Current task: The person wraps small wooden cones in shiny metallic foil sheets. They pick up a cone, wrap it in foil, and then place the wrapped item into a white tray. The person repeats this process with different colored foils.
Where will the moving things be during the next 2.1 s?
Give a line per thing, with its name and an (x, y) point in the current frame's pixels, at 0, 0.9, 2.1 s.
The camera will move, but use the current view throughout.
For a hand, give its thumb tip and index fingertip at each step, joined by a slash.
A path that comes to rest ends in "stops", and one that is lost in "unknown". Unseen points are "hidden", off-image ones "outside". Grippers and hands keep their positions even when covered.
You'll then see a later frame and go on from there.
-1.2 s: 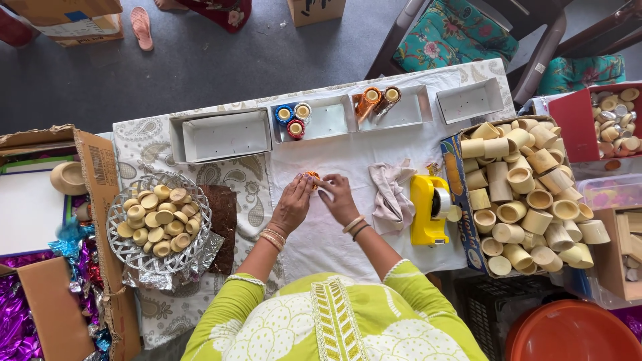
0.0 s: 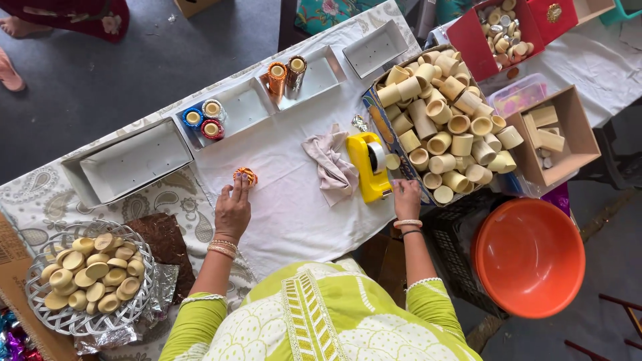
strip of clear tape: hidden (390, 189) (302, 192)
right hand: (393, 181)/(394, 180) (397, 184)/(396, 185) (294, 192)/(297, 188)

